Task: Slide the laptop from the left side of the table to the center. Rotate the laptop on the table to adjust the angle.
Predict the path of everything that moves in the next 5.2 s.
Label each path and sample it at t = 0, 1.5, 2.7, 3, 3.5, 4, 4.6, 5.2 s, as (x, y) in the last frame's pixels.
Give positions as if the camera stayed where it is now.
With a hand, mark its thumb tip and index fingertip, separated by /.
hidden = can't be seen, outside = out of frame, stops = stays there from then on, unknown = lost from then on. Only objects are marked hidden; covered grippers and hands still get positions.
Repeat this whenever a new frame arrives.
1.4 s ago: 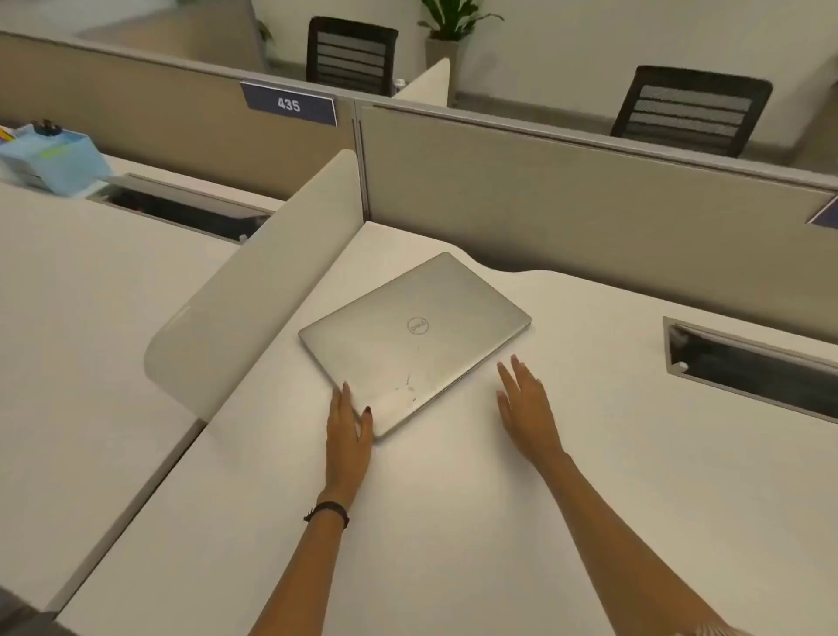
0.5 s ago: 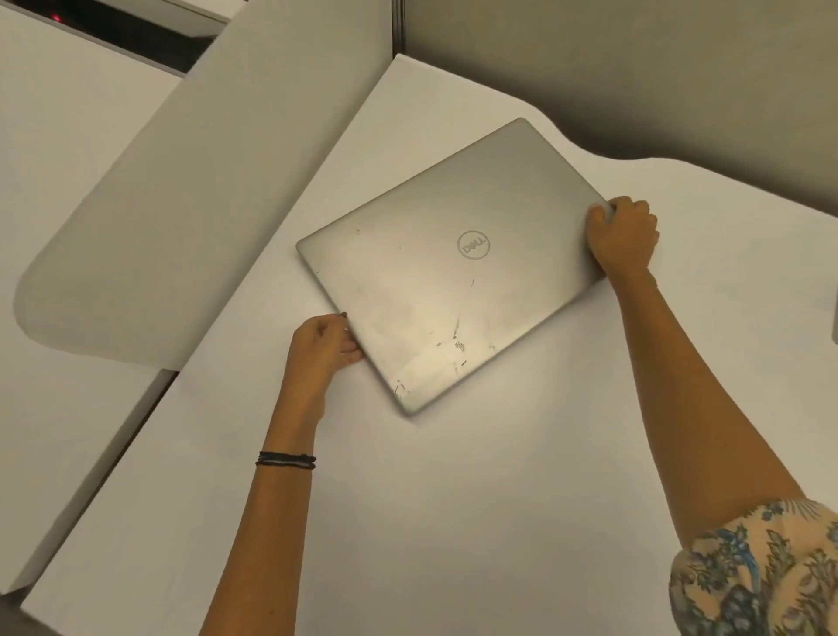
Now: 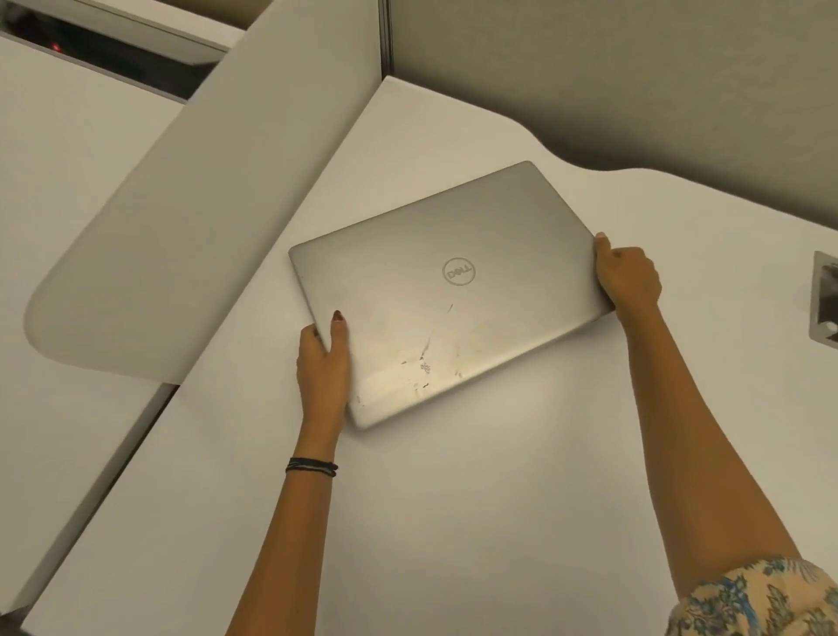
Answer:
silver Dell laptop: (454, 279) outside outside outside outside outside outside outside
left hand: (336, 311)/(339, 330) (697, 586)/(658, 550) (703, 509)/(658, 472) (784, 595)/(751, 575) outside outside outside outside
right hand: (604, 234)/(597, 277) outside outside outside outside outside outside outside

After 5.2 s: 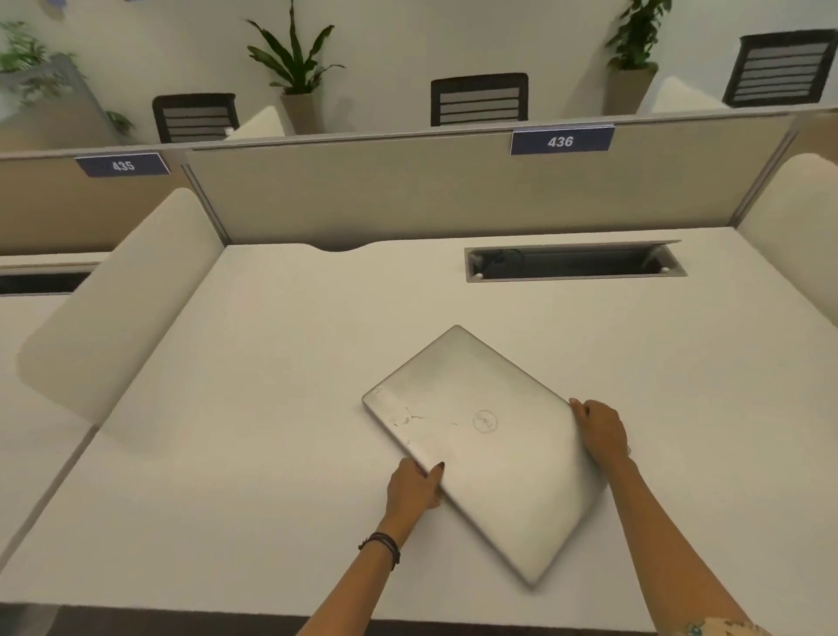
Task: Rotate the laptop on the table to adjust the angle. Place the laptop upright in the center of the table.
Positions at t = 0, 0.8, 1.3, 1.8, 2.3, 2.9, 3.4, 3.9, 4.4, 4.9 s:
silver Dell laptop: (484, 428) (463, 443) (475, 446) (469, 443) (472, 442) (474, 443) (474, 443) (481, 450) (486, 458) (484, 462)
left hand: (443, 465)/(425, 477) (418, 415)/(390, 433) (443, 402)/(413, 412) (434, 399)/(410, 398) (381, 440)/(357, 454) (371, 457)/(336, 482) (383, 482)/(381, 533) (373, 459)/(368, 512) (381, 413)/(360, 446) (386, 416)/(366, 442)
right hand: (574, 401)/(589, 427) (553, 511)/(556, 549) (542, 547)/(540, 588) (503, 546)/(505, 587) (547, 444)/(549, 437) (515, 380)/(520, 360) (517, 358)/(534, 362) (547, 375)/(566, 388) (591, 425)/(604, 453) (594, 435)/(602, 459)

